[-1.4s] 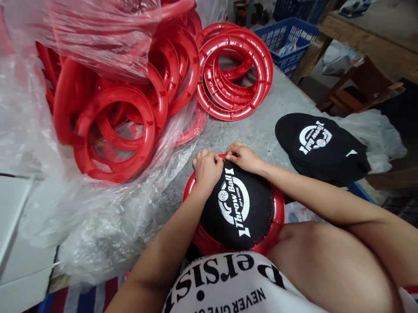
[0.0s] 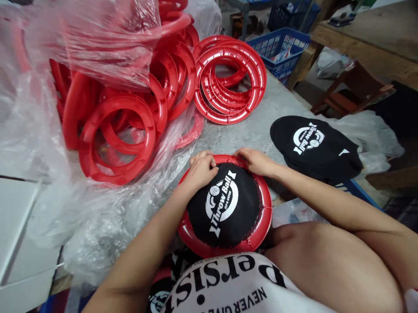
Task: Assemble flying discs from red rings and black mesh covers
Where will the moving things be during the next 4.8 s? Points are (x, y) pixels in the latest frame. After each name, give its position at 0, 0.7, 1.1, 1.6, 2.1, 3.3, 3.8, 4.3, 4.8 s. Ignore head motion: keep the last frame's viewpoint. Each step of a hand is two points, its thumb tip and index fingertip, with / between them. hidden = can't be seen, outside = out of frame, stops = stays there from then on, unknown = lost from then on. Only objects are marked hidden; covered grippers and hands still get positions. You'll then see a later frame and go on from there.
left hand: (215, 169)/(214, 169) (217, 168)/(217, 170) (224, 168)/(221, 164) (218, 162)/(218, 165) (216, 161)/(217, 164) (217, 167)/(217, 170) (213, 163)/(216, 166) stops
right hand: (246, 163)/(233, 157) (228, 162)/(228, 164) (229, 164)/(229, 165) (228, 161)/(229, 163) (228, 160)/(229, 162) (225, 166)/(222, 164) (224, 167)/(222, 164) (219, 163)/(221, 164) (219, 161)/(223, 164)

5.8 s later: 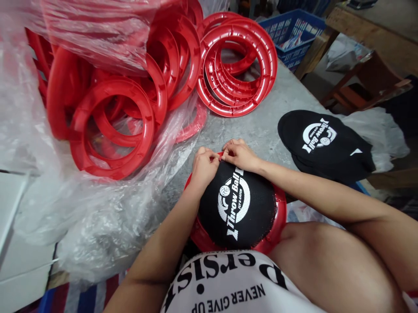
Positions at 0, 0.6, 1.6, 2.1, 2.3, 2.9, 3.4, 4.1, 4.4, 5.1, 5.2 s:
red ring disc with black mesh cover: (235, 206) (242, 197) (236, 208) (236, 208) (237, 208) (235, 207) (234, 206) (234, 207) (235, 208) (240, 203) (240, 202)
left hand: (215, 159)/(219, 159) (218, 160)/(222, 160) (228, 169)/(226, 171) (226, 164)/(227, 167) (224, 162)/(226, 165) (223, 161)/(225, 163) (222, 160)/(225, 162) (222, 158)/(225, 161) (223, 158)/(225, 156) (224, 164)/(225, 160) (227, 161)/(228, 159)
right hand: (223, 157)/(225, 159) (246, 154)/(243, 142) (247, 167)/(242, 157) (246, 167)/(242, 158) (238, 161)/(231, 154) (232, 160)/(232, 162) (231, 157)/(231, 160) (233, 157)/(232, 159) (233, 159)/(232, 160) (244, 156)/(243, 155) (244, 156)/(242, 155)

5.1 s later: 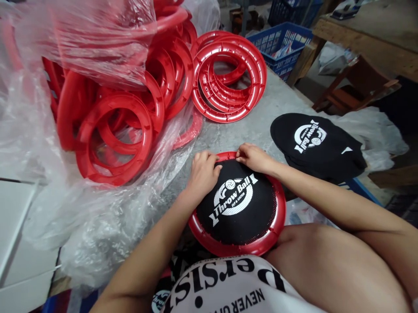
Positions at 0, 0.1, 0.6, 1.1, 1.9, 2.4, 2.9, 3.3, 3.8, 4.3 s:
red ring disc with black mesh cover: (236, 204) (237, 204) (236, 204) (235, 205) (235, 205) (235, 205) (229, 205) (227, 209) (230, 208) (229, 206)
left hand: (220, 167)/(220, 163) (223, 164)/(224, 162) (222, 162)/(224, 162) (221, 159)/(223, 161) (219, 156)/(222, 159) (220, 156)/(222, 159) (209, 158)/(215, 156) (216, 174)/(213, 173) (226, 166)/(222, 171) (225, 163)/(225, 166)
right hand: (239, 159)/(238, 158) (239, 158)/(237, 158) (231, 158)/(227, 160) (229, 159)/(230, 160) (228, 155)/(229, 158) (230, 156)/(229, 157) (236, 163)/(232, 155) (242, 170)/(236, 160) (232, 163)/(231, 164) (234, 161)/(233, 163)

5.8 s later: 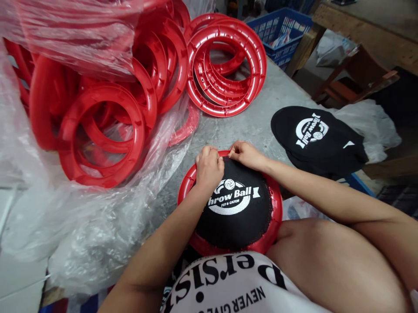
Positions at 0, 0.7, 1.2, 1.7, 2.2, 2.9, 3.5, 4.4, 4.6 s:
left hand: (219, 158)/(221, 160) (216, 163)/(218, 165) (213, 159)/(216, 162) (212, 159)/(215, 162) (212, 159)/(215, 159) (215, 172)/(210, 169) (220, 167)/(219, 169) stops
right hand: (231, 155)/(232, 157) (231, 146)/(229, 143) (221, 157)/(224, 159) (222, 157)/(224, 159) (222, 157)/(223, 158) (234, 160)/(230, 155) (237, 166)/(233, 160) stops

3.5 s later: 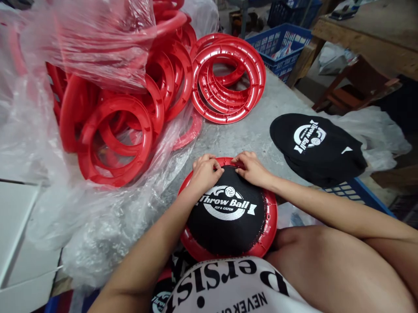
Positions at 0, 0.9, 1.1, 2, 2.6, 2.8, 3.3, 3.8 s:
left hand: (220, 170)/(219, 172) (221, 171)/(218, 171) (219, 169)/(218, 172) (214, 163)/(216, 167) (213, 162)/(215, 166) (213, 162)/(215, 165) (207, 173)/(210, 171) (211, 178)/(210, 177)
right hand: (237, 170)/(232, 164) (237, 170)/(232, 164) (237, 170)/(232, 164) (224, 163)/(225, 166) (224, 161)/(225, 165) (224, 161)/(225, 164) stops

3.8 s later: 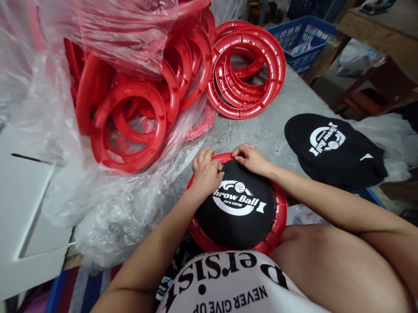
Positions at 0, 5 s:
red ring disc with black mesh cover: (236, 206) (225, 181)
left hand: (220, 173)/(220, 171) (226, 166)/(223, 165)

